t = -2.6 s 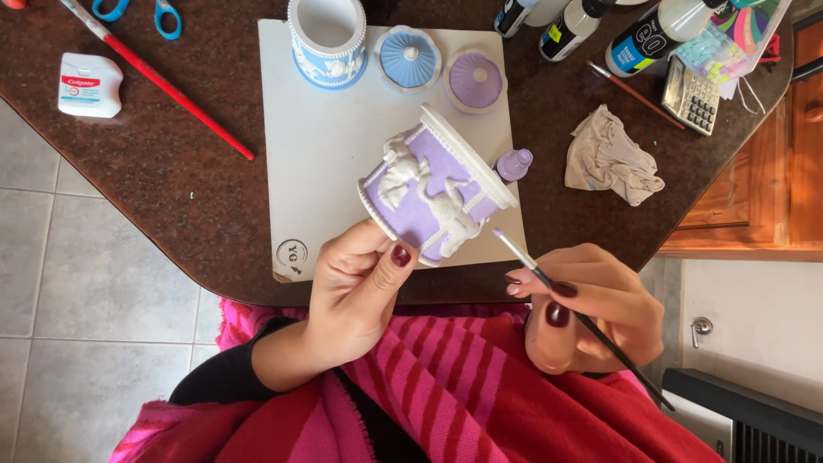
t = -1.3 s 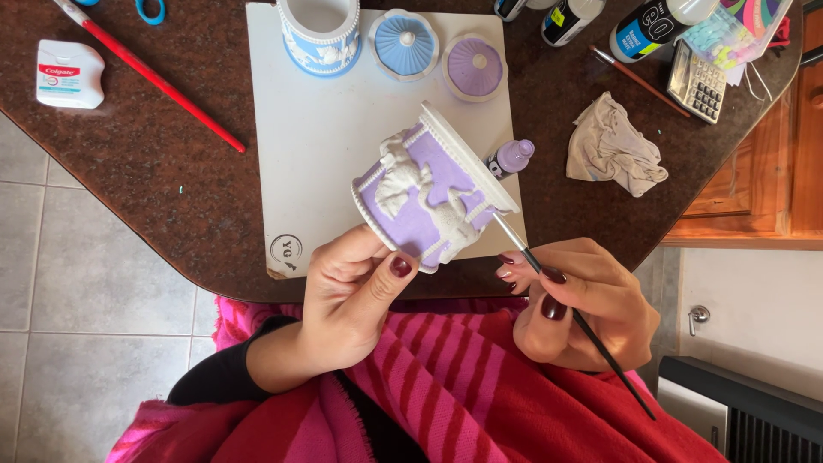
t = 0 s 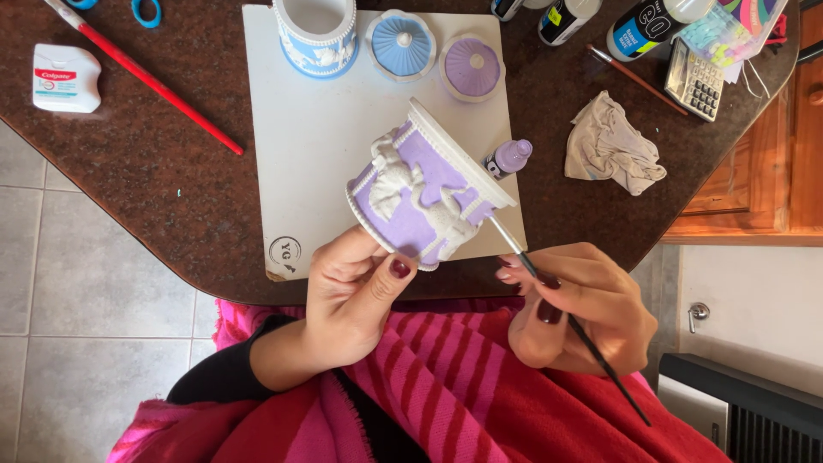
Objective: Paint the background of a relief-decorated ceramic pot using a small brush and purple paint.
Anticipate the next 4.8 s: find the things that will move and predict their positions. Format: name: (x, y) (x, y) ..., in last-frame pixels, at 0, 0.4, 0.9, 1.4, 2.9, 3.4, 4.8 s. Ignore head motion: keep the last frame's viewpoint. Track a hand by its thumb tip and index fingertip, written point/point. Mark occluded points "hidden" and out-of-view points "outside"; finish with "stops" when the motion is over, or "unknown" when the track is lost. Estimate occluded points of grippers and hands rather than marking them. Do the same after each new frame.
left hand: (401, 262)/(424, 238) (400, 262)/(425, 236) (397, 260)/(418, 228) (393, 259)/(415, 226) (388, 245)/(413, 219) (381, 234)/(413, 204) (383, 232)/(412, 205)
right hand: (548, 286)/(555, 272) (531, 287)/(552, 280) (524, 292)/(542, 288) (552, 286)/(558, 279) (544, 284)/(551, 278) (538, 282)/(545, 276) (537, 284)/(544, 275)

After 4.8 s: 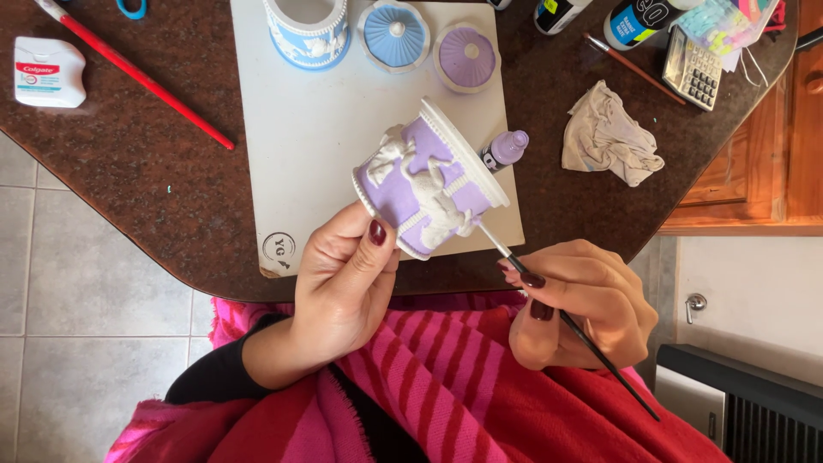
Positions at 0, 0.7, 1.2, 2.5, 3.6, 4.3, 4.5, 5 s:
purple ceramic pot with white horse relief: (428, 180) (428, 204) (430, 230) (429, 229) (427, 223) (419, 219) stops
thin black-handled paintbrush: (564, 316) (626, 225) (583, 181) (528, 142) (569, 185) (563, 211) (558, 218) (564, 220)
left hand: (380, 229)/(409, 202) (353, 201)/(391, 239) (354, 208)/(419, 207) (354, 208)/(415, 207) (349, 207)/(413, 206) (343, 203)/(412, 202) (346, 205)/(411, 207) (343, 204)/(410, 200)
right hand: (537, 281)/(544, 272) (636, 239)/(613, 218) (505, 233)/(494, 198) (482, 199)/(477, 185) (487, 225)/(487, 185) (508, 260)/(501, 214) (488, 256)/(488, 217) (485, 244)/(485, 208)

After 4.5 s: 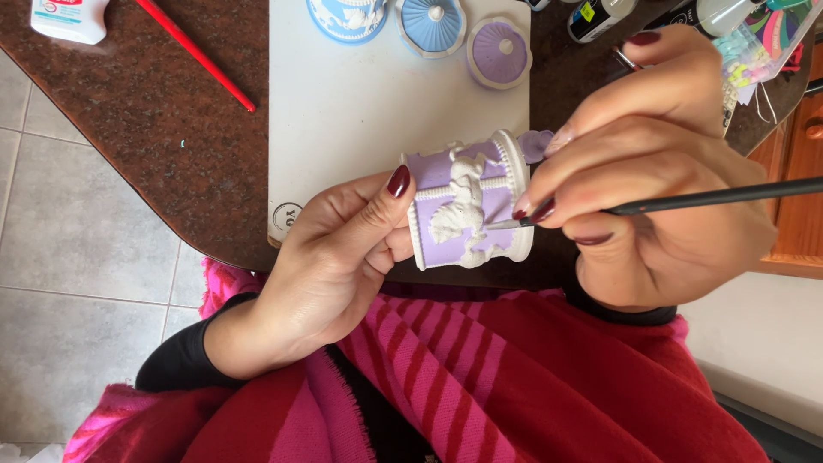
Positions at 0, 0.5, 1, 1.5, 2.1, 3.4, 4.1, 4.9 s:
purple ceramic pot with white horse relief: (467, 202) (466, 201) (468, 201) (452, 159) (457, 167) (461, 150) (462, 159) (466, 174)
thin black-handled paintbrush: (662, 205) (669, 207) (677, 199) (702, 348) (600, 297) (609, 307) (598, 300) (701, 213)
left hand: (394, 177)/(454, 189) (392, 175)/(455, 182) (391, 176)/(455, 180) (384, 178)/(430, 168) (402, 184)/(431, 204) (420, 202)/(451, 166) (407, 181)/(450, 158) (397, 168)/(443, 164)
right hand: (589, 235)/(563, 201) (586, 223)/(561, 192) (592, 221)/(565, 206) (661, 341)/(687, 321) (583, 269)/(580, 250) (580, 267)/(580, 249) (575, 275)/(580, 254) (687, 246)/(687, 207)

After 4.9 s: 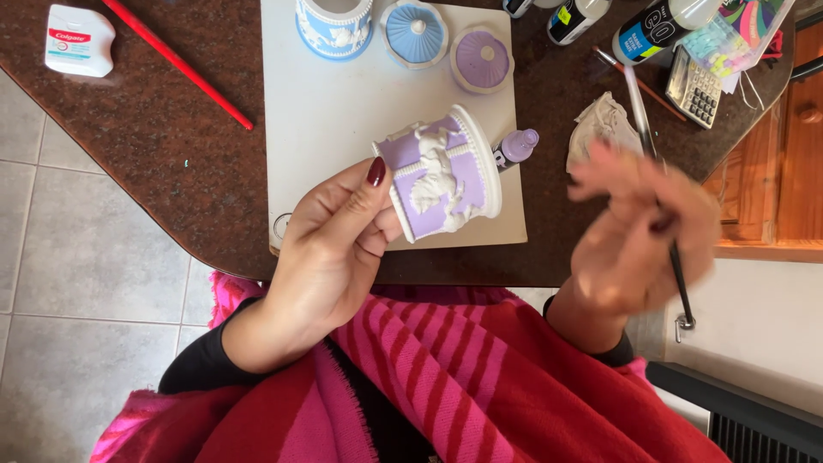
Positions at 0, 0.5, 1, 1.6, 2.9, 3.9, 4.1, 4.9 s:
purple ceramic pot with white horse relief: (440, 174) (444, 163) (425, 134) (430, 137) (439, 145) (439, 145) (433, 124) (427, 124)
thin black-handled paintbrush: (660, 195) (580, 265) (529, 280) (537, 289) (638, 241) (653, 59) (716, 115) (665, 115)
left hand: (375, 172)/(419, 166) (378, 163)/(420, 147) (361, 163)/(405, 127) (363, 160)/(414, 132) (382, 176)/(417, 140) (414, 187)/(440, 103) (415, 166)/(436, 91) (411, 163)/(423, 83)
right hand: (650, 228)/(646, 191) (601, 271)/(582, 245) (505, 248)/(510, 239) (506, 249)/(514, 242) (607, 271)/(618, 235) (610, 150)/(619, 66) (688, 119)/(660, 108) (631, 110)/(600, 132)

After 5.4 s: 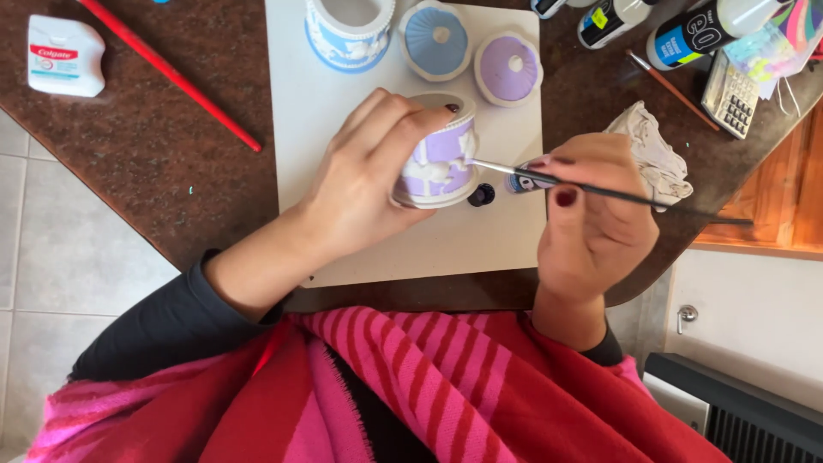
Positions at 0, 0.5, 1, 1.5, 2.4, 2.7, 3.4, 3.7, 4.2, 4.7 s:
thin black-handled paintbrush: (608, 193) (575, 172) (566, 172) (564, 180) (566, 189) (575, 181) (529, 225) (525, 222) (524, 222) (544, 212)
left hand: (441, 190)/(447, 116) (439, 203)/(441, 134) (442, 206)/(443, 136) (441, 208)/(442, 136) (447, 203)/(442, 134) (446, 205)/(442, 133) (440, 194)/(423, 119) (444, 192)/(422, 122) stops
right hand: (563, 189)/(562, 172) (530, 169)/(538, 162) (522, 165)/(532, 157) (517, 165)/(530, 160) (522, 172)/(535, 167) (529, 163)/(541, 158) (495, 194)/(512, 194) (495, 190)/(509, 190) (495, 190)/(509, 189) (514, 181)/(530, 181)

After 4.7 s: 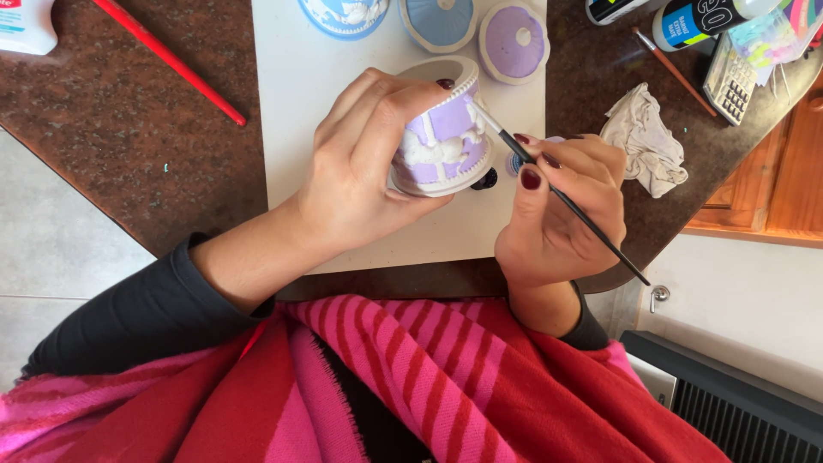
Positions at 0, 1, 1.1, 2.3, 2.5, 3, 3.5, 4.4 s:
purple ceramic pot with white horse relief: (437, 130) (432, 125) (431, 126) (439, 130) (442, 137) (443, 132) (447, 139) (443, 153)
thin black-handled paintbrush: (561, 195) (541, 220) (545, 227) (616, 184) (720, 158) (724, 129) (745, 138) (653, 109)
left hand: (453, 171)/(439, 96) (445, 165)/(441, 99) (443, 169)/(445, 96) (448, 172)/(447, 102) (448, 181)/(455, 87) (450, 171)/(459, 98) (448, 181)/(462, 100) (452, 190)/(468, 115)
right hand: (529, 162)/(547, 162) (506, 176)/(527, 185) (506, 179)/(527, 189) (585, 159)/(600, 172) (734, 149)/(731, 143) (668, 123)/(654, 121) (752, 134)/(733, 123) (585, 123)/(563, 110)

